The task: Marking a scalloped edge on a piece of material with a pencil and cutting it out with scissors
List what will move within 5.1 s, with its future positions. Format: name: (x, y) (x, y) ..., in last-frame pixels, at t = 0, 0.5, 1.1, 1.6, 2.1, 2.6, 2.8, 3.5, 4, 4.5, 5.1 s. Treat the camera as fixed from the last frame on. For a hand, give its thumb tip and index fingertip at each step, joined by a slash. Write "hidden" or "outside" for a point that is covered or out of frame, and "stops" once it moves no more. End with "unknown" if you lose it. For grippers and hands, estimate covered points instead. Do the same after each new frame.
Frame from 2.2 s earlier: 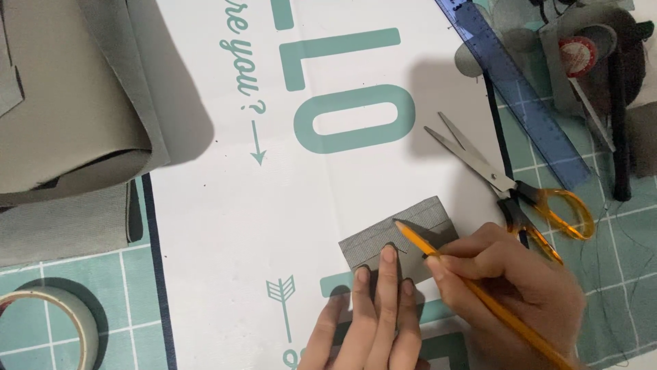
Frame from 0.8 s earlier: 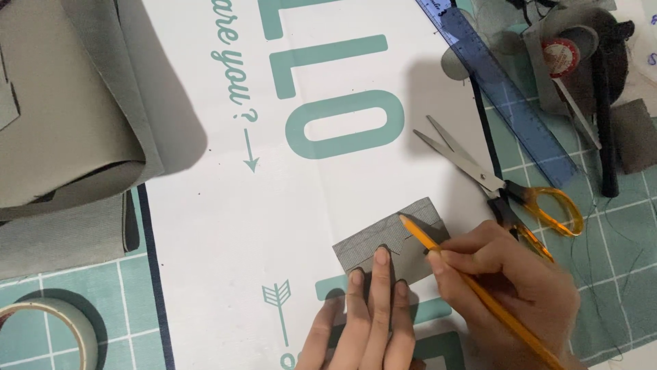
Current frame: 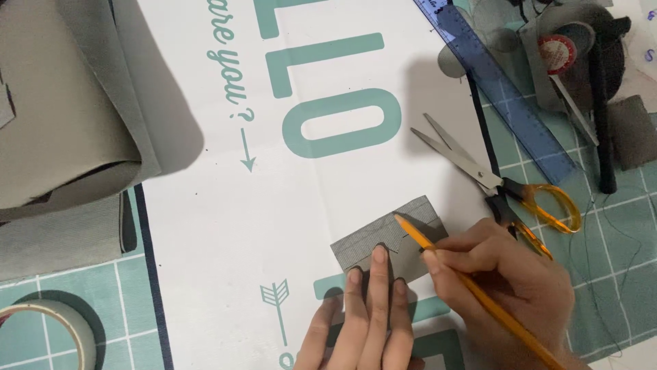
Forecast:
yellow pencil: (479, 293) (480, 292) (483, 291) (485, 291) (494, 290) (567, 282) (565, 282) (493, 287) (498, 288) (498, 286) (525, 286)
small grey piece of material: (390, 245) (390, 245) (391, 245) (391, 246) (393, 245) (389, 266) (386, 265) stops
left hand: (418, 337)/(396, 288) (414, 317)/(398, 290) (416, 333)/(397, 288) (414, 324)/(397, 288) (407, 314)/(399, 288) (398, 305)/(392, 315) (403, 321)/(407, 292) (416, 315)/(419, 290) (414, 294)/(405, 278) (416, 301)/(411, 282) (418, 299)/(410, 275)
right hand: (433, 255)/(449, 276) (435, 256)/(458, 279) (440, 253)/(458, 275) (443, 253)/(461, 279) (453, 250)/(468, 273) (528, 243)/(550, 252) (523, 237)/(523, 233) (450, 260)/(459, 256) (457, 253)/(496, 285) (460, 244)/(495, 285) (492, 240)/(495, 275)

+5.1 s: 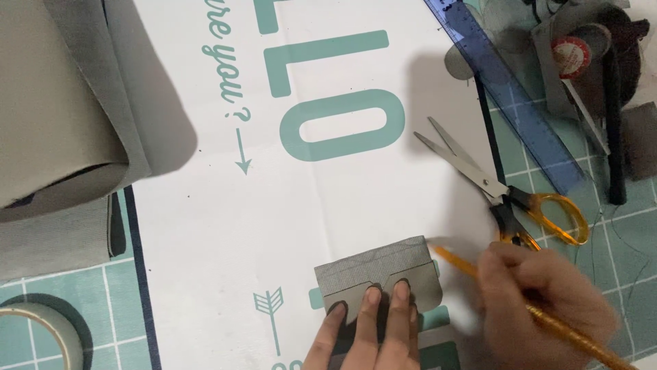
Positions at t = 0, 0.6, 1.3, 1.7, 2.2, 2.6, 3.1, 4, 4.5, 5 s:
yellow pencil: (530, 308) (562, 320) (430, 249) stops
orange-handled scissors: (503, 192) (503, 192) (503, 192) (503, 187) (605, 247) (594, 261) outside (457, 343) (460, 354) (457, 348)
small grey piece of material: (378, 279) (392, 294) (370, 329) (369, 311) (372, 336) (359, 310) outside outside outside (321, 345)
left hand: (416, 314)/(408, 289) (400, 330)/(350, 256) (360, 329)/(338, 276) (355, 324)/(345, 305) (358, 332)/(351, 297) outside/(356, 345) outside outside outside outside
right hand: (495, 253)/(497, 292) (513, 261)/(538, 276) (527, 257)/(554, 212) (538, 268)/(573, 245) (546, 296)/(589, 305) (432, 331)/(464, 302) outside outside/(469, 351) outside/(465, 365) outside/(470, 369)

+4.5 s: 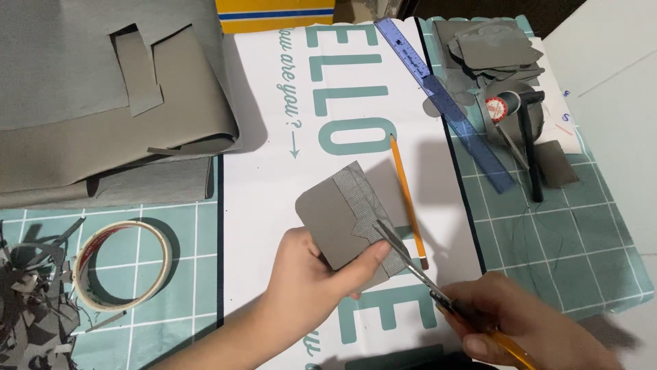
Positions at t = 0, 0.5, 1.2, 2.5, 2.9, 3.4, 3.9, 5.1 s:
orange-handled scissors: (433, 290) (432, 287) (429, 288) (410, 282) (414, 281) (414, 282) (413, 282) (425, 283)
small grey piece of material: (348, 225) (350, 221) (346, 221) (349, 230) (351, 231) (349, 218) (350, 218) (365, 239)
left hand: (381, 247)/(353, 284) (369, 237)/(362, 261) (386, 254)/(369, 271) (392, 259)/(386, 270) (385, 255)/(384, 272) (375, 248)/(371, 252) (376, 247)/(368, 253) (387, 262)/(374, 266)
right hand: (465, 337)/(437, 301) (470, 335)/(441, 303) (435, 331)/(458, 339) (429, 334)/(412, 325) (419, 332)/(418, 338) (438, 334)/(430, 343) (425, 327)/(432, 341) (451, 326)/(442, 340)

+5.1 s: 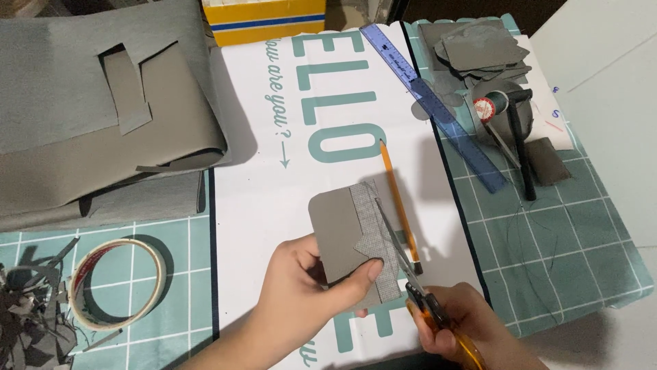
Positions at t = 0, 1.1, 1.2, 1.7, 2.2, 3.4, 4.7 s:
orange-handled scissors: (418, 288) (423, 292) (423, 292) (416, 288) (417, 288) (412, 271) (408, 263)
small grey piece of material: (354, 247) (363, 249) (364, 250) (359, 248) (363, 255) (384, 261) (388, 269)
left hand: (377, 270)/(365, 274) (373, 266)/(364, 276) (376, 268)/(363, 280) (376, 265)/(366, 277) (381, 269)/(372, 286) (362, 255)/(361, 266) (371, 265)/(357, 289)
right hand: (441, 332)/(437, 345) (434, 341)/(449, 346) (429, 336)/(447, 345) (435, 335)/(443, 346) (419, 342)/(444, 345) (427, 337)/(420, 292) (427, 334)/(418, 291)

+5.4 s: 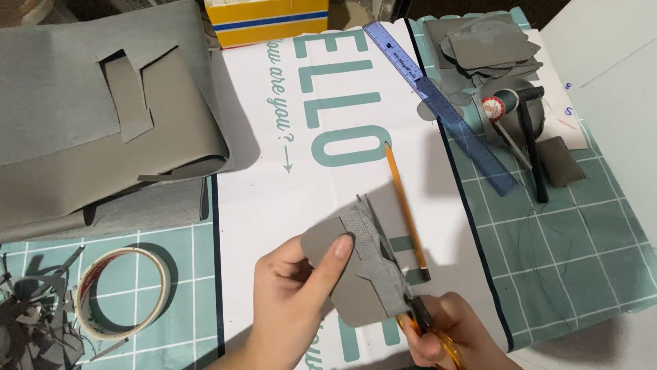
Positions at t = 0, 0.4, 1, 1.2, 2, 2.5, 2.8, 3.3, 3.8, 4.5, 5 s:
orange-handled scissors: (408, 292) (408, 294) (414, 293) (414, 294) (418, 294) (417, 289) (494, 219) (484, 204) (480, 203) (494, 214) (494, 214)
small grey piece of material: (356, 267) (357, 271) (362, 283) (360, 283) (357, 301) (351, 285) (356, 232) (359, 235) (362, 248) (349, 216) (330, 180)
left hand: (344, 247)/(354, 251) (347, 248)/(354, 255) (357, 258)/(357, 264) (357, 255)/(340, 281) (367, 266)/(354, 286) (358, 251)/(353, 267) (344, 233)/(345, 219) (354, 247)/(344, 218) (306, 282)/(365, 276) (333, 223)/(310, 202) (349, 233)/(340, 197)
right hand: (411, 334)/(433, 354) (410, 342)/(429, 354) (411, 345)/(427, 346) (428, 342)/(432, 354) (431, 338)/(443, 358) (416, 329)/(443, 340) (474, 247)/(495, 268) (489, 243)/(512, 221) (489, 240)/(507, 226) (380, 207)/(371, 191) (386, 187)/(400, 167)

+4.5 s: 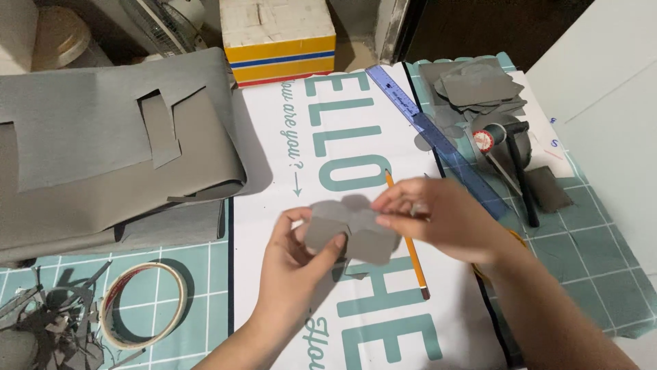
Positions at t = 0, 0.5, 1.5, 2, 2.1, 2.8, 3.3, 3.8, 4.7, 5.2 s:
yellow pencil: (409, 238) (409, 238) (462, 185) (450, 201) (441, 218) (422, 225) (420, 222) (463, 210) (445, 228) (456, 214)
small grey piece of material: (352, 232) (335, 200) (380, 226) (380, 222) (379, 222) (381, 218) (383, 214) (386, 218) (383, 222) (362, 203)
left hand: (338, 238)/(318, 219) (352, 248)/(344, 215) (386, 280)/(366, 233) (380, 273)/(347, 219) (373, 268)/(338, 227) (343, 339)/(326, 263) outside (337, 271)/(350, 231) (374, 238)/(360, 188) (351, 221)/(340, 213)
right hand: (380, 225)/(372, 211) (386, 208)/(398, 190) (422, 167)/(434, 147) (390, 176)/(381, 188) (373, 210)/(378, 192) (371, 210)/(376, 194) (375, 206)/(377, 192) (394, 175)/(412, 183) (385, 197)/(387, 192) (406, 173)/(406, 170)

